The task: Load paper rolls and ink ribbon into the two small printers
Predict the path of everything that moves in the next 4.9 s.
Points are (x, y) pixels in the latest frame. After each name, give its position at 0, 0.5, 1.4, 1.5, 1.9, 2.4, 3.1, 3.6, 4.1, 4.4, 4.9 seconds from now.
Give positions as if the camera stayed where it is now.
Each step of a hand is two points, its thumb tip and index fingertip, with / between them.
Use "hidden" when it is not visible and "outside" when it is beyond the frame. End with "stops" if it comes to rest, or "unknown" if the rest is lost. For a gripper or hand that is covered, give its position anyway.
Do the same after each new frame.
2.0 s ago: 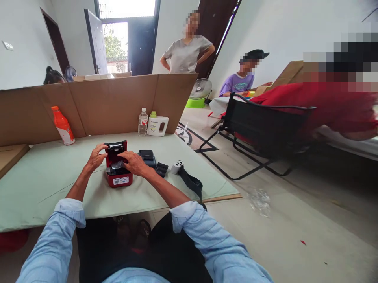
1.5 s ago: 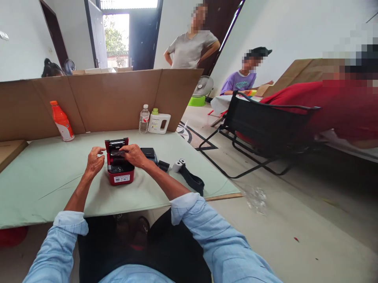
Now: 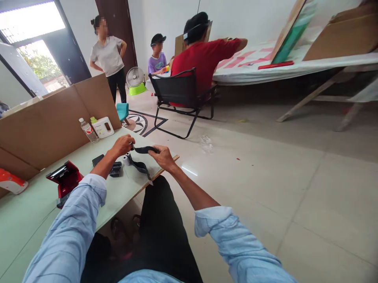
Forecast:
black ink ribbon on white spools: (142, 149) (138, 162) (138, 165) (138, 165) (137, 166) (137, 174) stops
black ink ribbon on white spools: (138, 165) (138, 165) (143, 176) (142, 177) (130, 182) (118, 195) (77, 202) (76, 200) (75, 202) (72, 203) (70, 202)
left hand: (130, 146)/(135, 146) (127, 163)/(136, 153) (123, 166)/(128, 155) (123, 166)/(126, 158) (118, 170)/(124, 167) (109, 180)/(118, 177) (70, 196)/(74, 192) (72, 196)/(76, 192) (71, 198)/(77, 195) stops
right hand: (148, 151)/(150, 155) (145, 164)/(140, 161) (147, 172)/(142, 166) (146, 172)/(143, 165) (147, 171)/(145, 164) (127, 185)/(118, 173) (82, 194)/(74, 195) (81, 190)/(75, 192) (81, 192)/(76, 195) stops

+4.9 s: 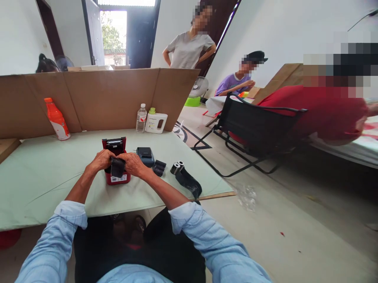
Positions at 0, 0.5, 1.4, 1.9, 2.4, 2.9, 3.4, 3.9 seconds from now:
black ink ribbon on white spools: (118, 166) (117, 166) (118, 174) (120, 178) (119, 170) stops
left hand: (112, 163)/(116, 164) (113, 160)/(114, 162) (105, 151)/(107, 141) (108, 174)/(110, 157) (113, 177)/(108, 161) (111, 176)/(110, 161) (115, 178)/(108, 158) (109, 176)/(102, 157)
right hand: (121, 162)/(115, 162) (121, 162)/(115, 162) (122, 171)/(114, 168) (123, 173)/(115, 167) (121, 174)/(124, 158) (122, 175)/(124, 158) (120, 178)/(127, 156) (115, 176)/(122, 156)

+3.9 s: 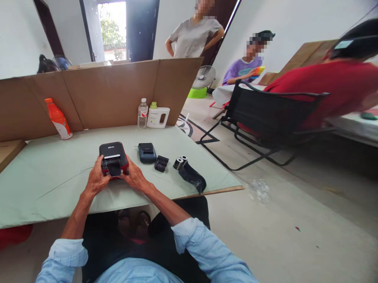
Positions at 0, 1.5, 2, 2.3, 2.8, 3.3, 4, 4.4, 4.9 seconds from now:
red and black printer: (113, 159) (85, 162) stops
small blue-gray printer: (147, 153) (147, 153) (147, 153) (147, 153) (147, 153) (150, 150) (134, 159) (131, 160) (130, 161)
right hand: (117, 173)/(122, 153) (160, 186)/(159, 150) unknown

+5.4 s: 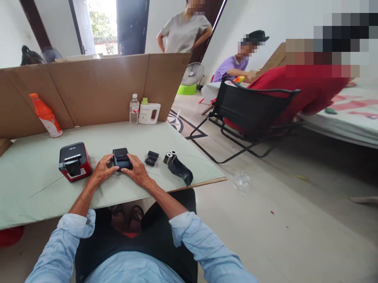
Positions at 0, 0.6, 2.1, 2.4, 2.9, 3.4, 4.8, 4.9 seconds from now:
left hand: (118, 167)/(116, 155) (116, 167)/(116, 158) (118, 166)/(117, 156) (119, 172)/(117, 153) (115, 170)/(112, 154) (107, 162)/(110, 155) (108, 157)/(109, 157) (108, 157)/(109, 156)
right hand: (121, 169)/(125, 154) (121, 170)/(122, 156) (124, 156)/(122, 156) (123, 157)/(122, 155) (117, 161)/(117, 155) (115, 167)/(121, 151) stops

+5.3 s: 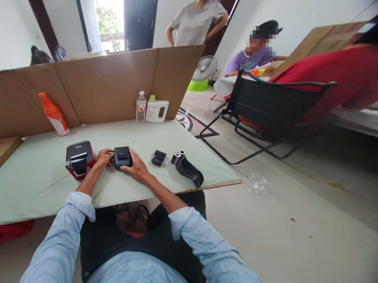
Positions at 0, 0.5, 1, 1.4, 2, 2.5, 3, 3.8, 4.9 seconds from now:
left hand: (115, 155)/(115, 152) (114, 156)/(114, 151) (114, 157)/(116, 147) (115, 156)/(116, 146) (114, 157)/(117, 146) (114, 157)/(116, 146) (114, 156)/(119, 145) stops

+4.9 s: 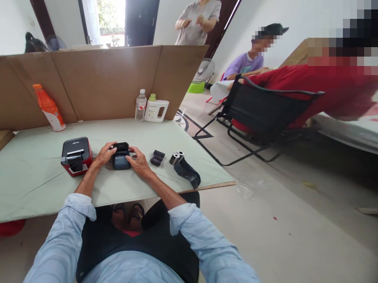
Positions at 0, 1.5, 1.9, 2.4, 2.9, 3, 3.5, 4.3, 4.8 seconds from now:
small pale paper roll: hidden (119, 152) (119, 151) (147, 157) (161, 167) stops
small black roll: (157, 158) (157, 158) (157, 158) (157, 158) (157, 158) (157, 158) (154, 155) (141, 154) (141, 153)
left hand: (116, 149)/(118, 143) (115, 143)/(118, 141) (115, 142)/(118, 141) (115, 144)/(117, 141) (117, 149)/(118, 142) (117, 150)/(118, 143) (116, 149)/(116, 141) (134, 151)/(144, 147) (134, 156)/(135, 157)
right hand: (127, 157)/(126, 148) (124, 151)/(122, 151) (124, 148)/(120, 149) (151, 155)/(146, 154) (162, 160)/(160, 157) (160, 154)/(158, 151) (158, 156)/(156, 152) (140, 149)/(137, 149) (136, 151)/(137, 157)

